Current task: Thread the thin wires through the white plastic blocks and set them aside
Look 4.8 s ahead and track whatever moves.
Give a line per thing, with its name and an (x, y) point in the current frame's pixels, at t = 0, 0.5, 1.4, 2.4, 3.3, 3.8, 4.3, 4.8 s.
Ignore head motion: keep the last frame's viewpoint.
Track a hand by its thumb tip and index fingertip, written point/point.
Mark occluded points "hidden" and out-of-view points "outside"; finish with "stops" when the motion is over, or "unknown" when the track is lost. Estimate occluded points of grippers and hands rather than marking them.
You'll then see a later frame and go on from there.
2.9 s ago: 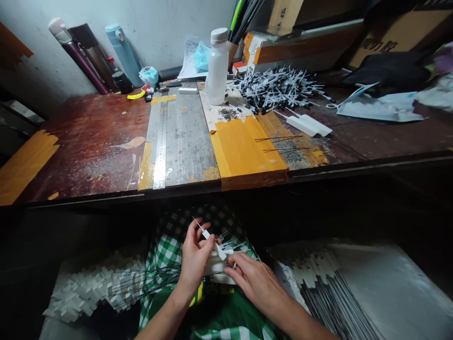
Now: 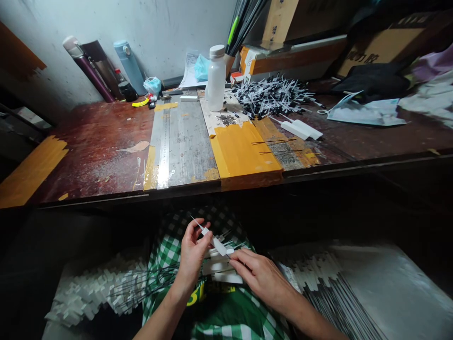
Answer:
left hand: (213, 230)/(204, 221) (193, 221)/(199, 220) (196, 222)/(200, 221) (198, 222)/(201, 219) (201, 223)/(202, 224) (195, 220)/(199, 218) (196, 222)/(200, 219) (199, 222)/(202, 221)
right hand: (234, 260)/(229, 266) (237, 262)/(228, 264) (244, 249)/(241, 256) (248, 249)/(254, 254) (242, 252)/(245, 255) (243, 253)/(238, 259) (245, 255)/(247, 260) (243, 256)/(251, 259)

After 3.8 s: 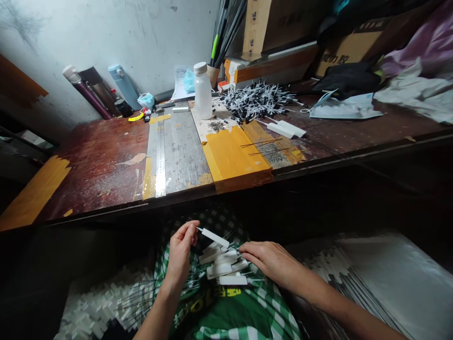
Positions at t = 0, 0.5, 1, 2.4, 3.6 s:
right hand: (244, 253)/(240, 260) (245, 255)/(248, 260) (244, 257)/(252, 259) (240, 258)/(244, 264) (243, 256)/(247, 260)

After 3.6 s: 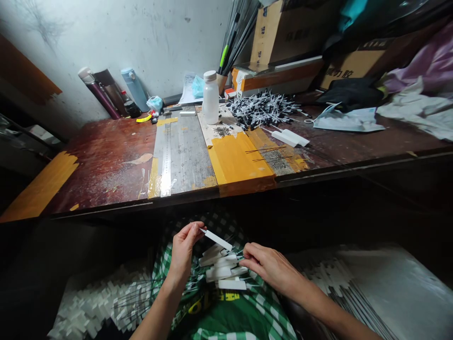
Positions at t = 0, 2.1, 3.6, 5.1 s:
white plastic block with thin wire: (218, 240) (187, 230) (277, 141) (277, 141)
white plastic block with thin wire: hidden hidden (170, 233) (211, 238)
left hand: (198, 225)/(203, 225) (157, 228)/(163, 224) unknown
right hand: (243, 260)/(248, 265) (291, 232)/(297, 243) (275, 250)/(262, 239) (244, 257)/(253, 263)

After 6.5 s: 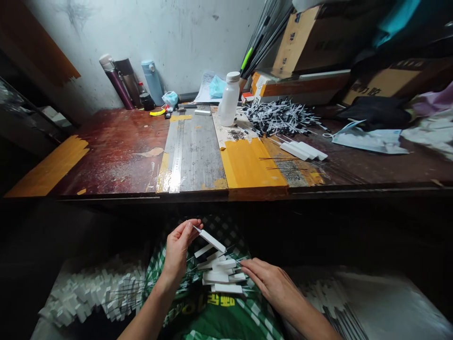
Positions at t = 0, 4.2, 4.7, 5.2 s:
white plastic block with thin wire: (212, 241) (279, 148) stops
white plastic block with thin wire: hidden (192, 231) (194, 232) (203, 235)
left hand: (193, 223)/(198, 222) (167, 223)/(172, 219) (169, 225)/(175, 222) (174, 224)/(180, 224)

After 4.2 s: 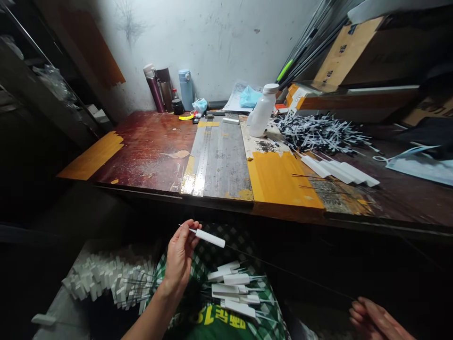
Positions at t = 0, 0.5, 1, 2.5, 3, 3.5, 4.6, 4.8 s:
white plastic block with thin wire: (210, 238) (212, 239) (219, 245) (359, 184) hidden hidden hidden hidden
white plastic block with thin wire: hidden hidden hidden hidden (234, 246) (189, 228) (221, 245) (222, 245)
left hand: (187, 225)/(190, 222) (188, 227)/(193, 225) (193, 227)/(197, 228) (231, 273)/(227, 269) (229, 259)/(226, 254) (197, 241)/(192, 227) (201, 227)/(206, 226) (201, 227)/(206, 227)

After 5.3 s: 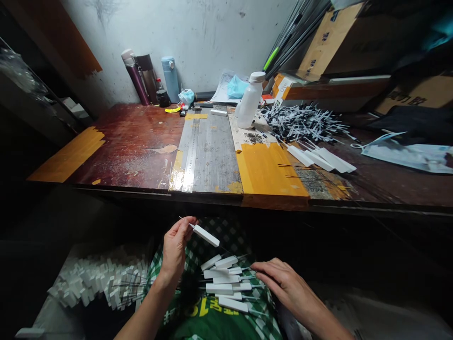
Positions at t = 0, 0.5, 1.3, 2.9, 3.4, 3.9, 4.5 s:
white plastic block with thin wire: (206, 235) (185, 228) (190, 230) (329, 160) stops
white plastic block with thin wire: hidden hidden hidden hidden (222, 253) (165, 222) (215, 241)
left hand: (187, 220)/(192, 219) (161, 220)/(164, 218) (164, 220)/(167, 218) unknown
right hand: (258, 272)/(250, 271) (294, 265)/(293, 263) (298, 261)/(297, 267) (360, 184)/(366, 183) (363, 202)/(358, 201) (273, 266)/(257, 251) (252, 268)/(249, 274)

